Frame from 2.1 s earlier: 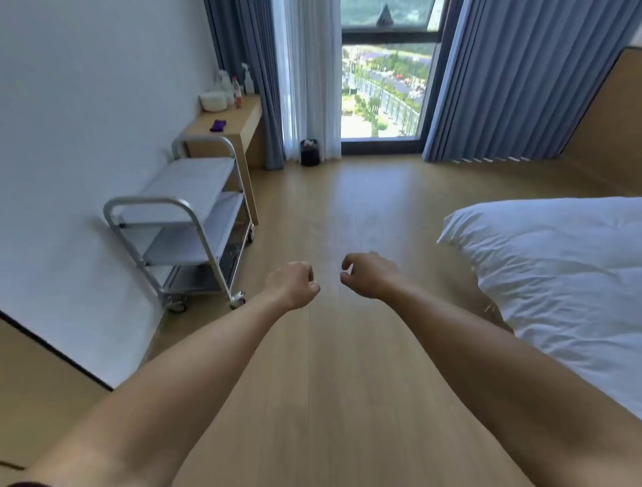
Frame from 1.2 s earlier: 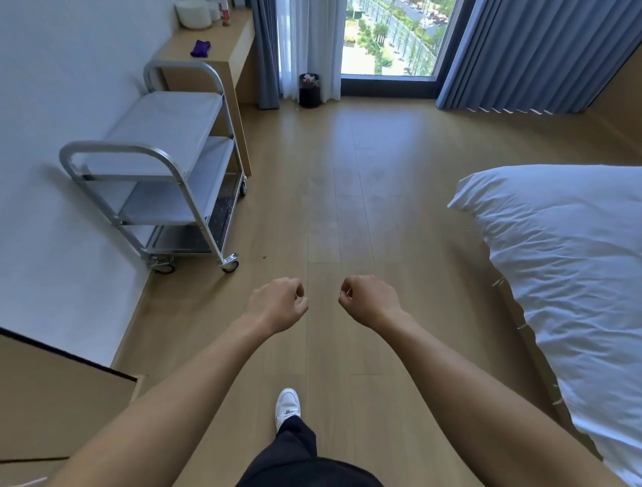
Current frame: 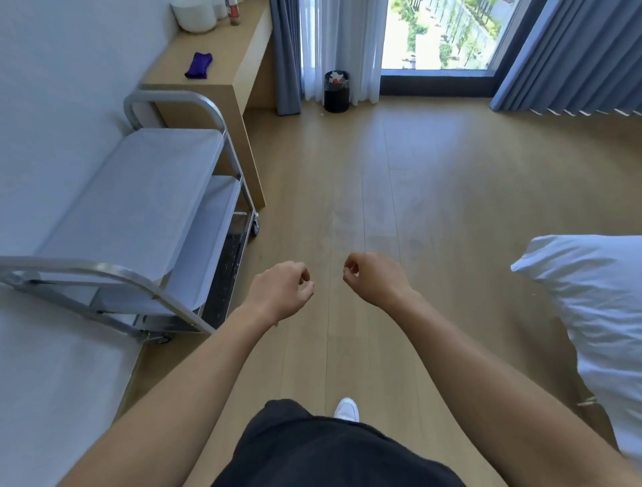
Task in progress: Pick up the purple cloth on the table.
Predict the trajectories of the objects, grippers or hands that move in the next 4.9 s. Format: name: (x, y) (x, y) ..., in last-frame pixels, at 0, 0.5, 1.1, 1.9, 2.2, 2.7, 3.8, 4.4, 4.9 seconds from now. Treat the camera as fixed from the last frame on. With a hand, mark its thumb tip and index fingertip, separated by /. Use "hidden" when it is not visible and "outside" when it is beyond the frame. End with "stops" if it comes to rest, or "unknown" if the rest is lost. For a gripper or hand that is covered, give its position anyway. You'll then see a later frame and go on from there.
left hand: (312, 281)/(306, 280) (314, 189)/(309, 193) (302, 116)/(299, 121) (307, 56)/(305, 61) (272, 36)/(271, 39) (209, 52)/(205, 55) (202, 65)/(198, 65) (199, 56)/(189, 56) (196, 76)/(183, 80)
right hand: (347, 268)/(347, 270) (336, 186)/(337, 191) (324, 116)/(325, 122) (319, 58)/(320, 65) (283, 37)/(283, 38) (216, 34)/(213, 37) (202, 60)/(199, 65) (194, 51)/(191, 52) (198, 67)/(189, 68)

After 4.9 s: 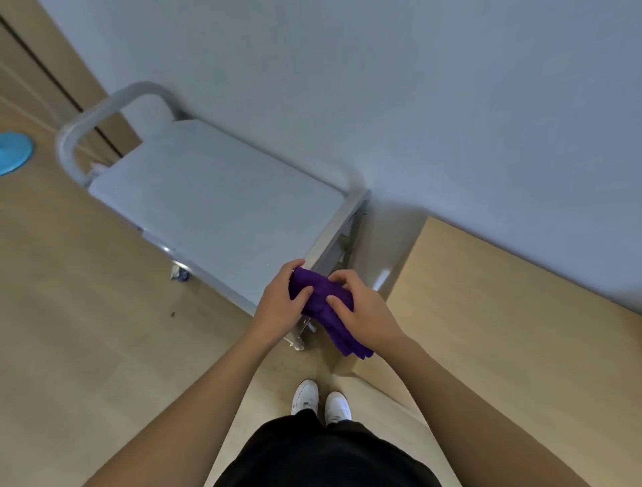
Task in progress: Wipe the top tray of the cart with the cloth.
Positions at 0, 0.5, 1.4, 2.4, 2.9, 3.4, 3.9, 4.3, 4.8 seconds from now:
purple cloth: (323, 304) (246, 312) (103, 278) (145, 166) (124, 151) (130, 159) (142, 162) (141, 173) (156, 184)
left hand: (310, 286)/(304, 259) (224, 303)/(230, 302) (71, 279)/(79, 263) (132, 151)/(134, 148) (113, 135)/(120, 134) (128, 136)/(136, 129) (133, 145)/(135, 136) (127, 150)/(130, 146) (108, 176)/(122, 168)
right hand: (329, 295)/(329, 277) (238, 301)/(234, 282) (90, 288)/(100, 262) (140, 153)/(144, 147) (99, 140)/(121, 146) (119, 143)/(124, 131) (135, 151)/(146, 157) (141, 163)/(151, 160) (131, 170)/(146, 167)

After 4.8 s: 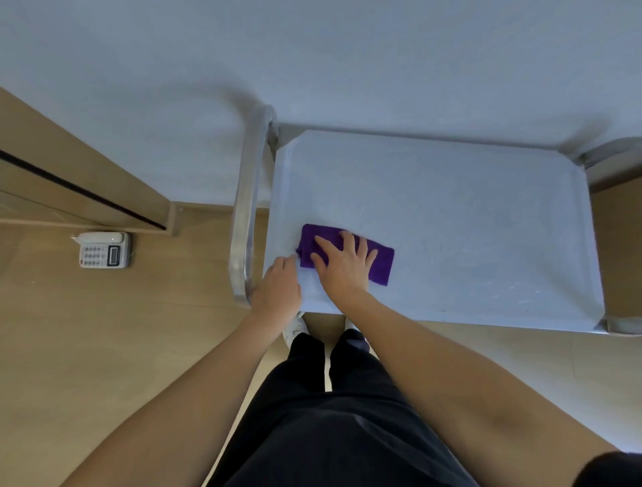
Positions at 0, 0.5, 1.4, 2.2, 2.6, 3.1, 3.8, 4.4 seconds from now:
purple cloth: (344, 252) (331, 284) (314, 255) (352, 218) (315, 217) (321, 158) (326, 211) (310, 224)
left hand: (292, 276)/(291, 254) (287, 279)/(285, 258) (272, 274)/(264, 252) (286, 288)/(277, 266) (293, 293)/(283, 269) (294, 243)/(291, 221) (286, 254)/(290, 231) (266, 240)/(266, 229)
right hand: (318, 253)/(320, 237) (307, 314)/(301, 287) (292, 280)/(289, 252) (327, 228)/(333, 205) (295, 234)/(292, 210) (301, 168)/(302, 146) (312, 230)/(307, 205) (299, 246)/(285, 223)

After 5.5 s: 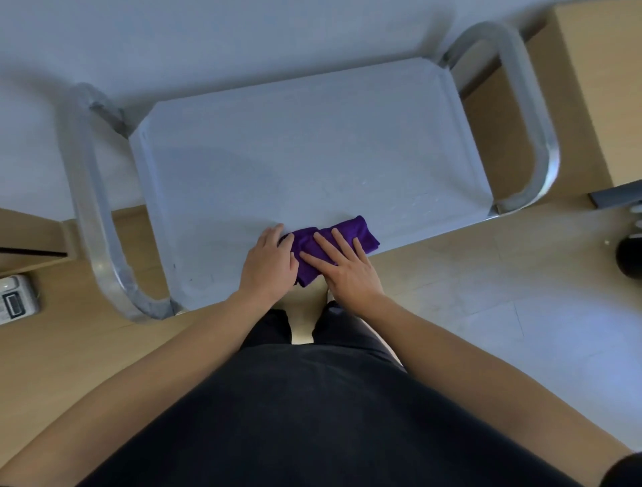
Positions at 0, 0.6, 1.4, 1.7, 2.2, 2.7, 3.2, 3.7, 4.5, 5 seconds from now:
purple cloth: (331, 247) (460, 202) (453, 187) (373, 213) (393, 198) (332, 202) (255, 231) (286, 204) (249, 109) (269, 101)
left hand: (292, 252)/(289, 232) (357, 252)/(346, 229) (357, 256)/(347, 228) (332, 261)/(333, 241) (273, 263)/(278, 237) (227, 269)/(231, 243) (214, 271)/(212, 241) (238, 235)/(235, 210) (219, 187)/(208, 165) (221, 188)/(207, 163)
right hand: (324, 273)/(305, 249) (452, 217)/(443, 193) (433, 199)/(435, 178) (347, 235)/(348, 209) (367, 207)/(375, 184) (312, 220)/(316, 193) (239, 260)/(232, 232) (268, 224)/(265, 197) (228, 134)/(222, 107) (249, 122)/(246, 95)

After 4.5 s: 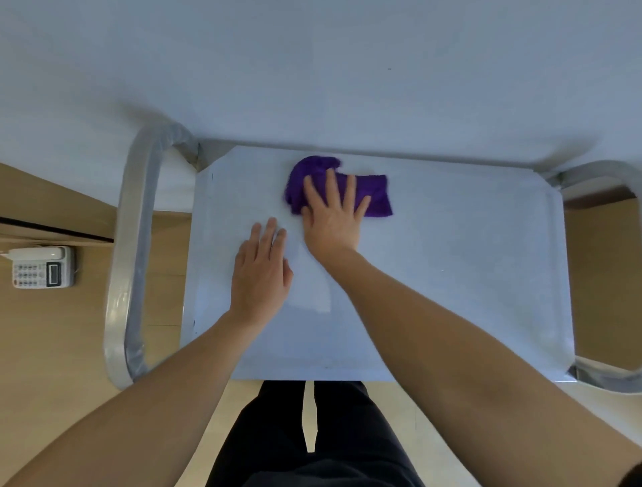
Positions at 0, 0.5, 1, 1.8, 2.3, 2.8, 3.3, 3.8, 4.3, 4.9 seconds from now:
purple cloth: (338, 189) (361, 186) (375, 185) (361, 236) (333, 289) (413, 292) (545, 263) (477, 252) (497, 222) (504, 204)
left hand: (281, 262)/(277, 234) (283, 265)/(277, 234) (278, 273)/(272, 240) (262, 317)/(252, 280) (285, 340)/(283, 305) (364, 333)/(362, 297) (436, 303)/(427, 270) (426, 309)/(421, 278) (429, 305)/(424, 274) (428, 303)/(424, 273)
right hand: (308, 209)/(310, 179) (333, 201)/(338, 172) (352, 198)/(357, 170) (333, 251)/(341, 221) (319, 314)/(311, 284) (396, 314)/(390, 285) (527, 280)/(525, 253) (453, 277)/(453, 246) (466, 236)/(474, 208) (475, 216)/(482, 190)

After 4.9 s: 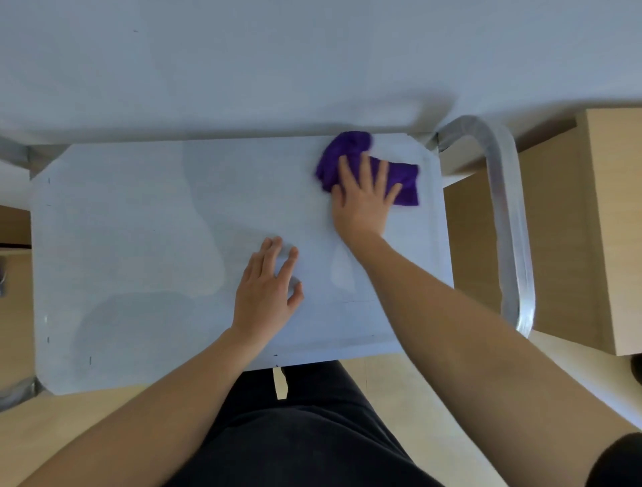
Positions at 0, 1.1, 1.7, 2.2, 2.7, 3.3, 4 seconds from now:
purple cloth: (366, 173) (326, 166) (260, 208) (236, 290) (261, 332) (374, 343) (411, 332)
left hand: (293, 283)/(289, 253) (288, 285)/(286, 251) (214, 307)/(214, 274) (187, 337)/(191, 305) (213, 359)/(217, 331) (312, 374)/(319, 342) (387, 362)/(388, 329)
right hand: (338, 189)/(345, 159) (301, 182)/(304, 152) (240, 232)/(238, 202) (215, 317)/(214, 284) (242, 360)/(239, 328) (357, 366)/(356, 335) (406, 368)/(405, 337)

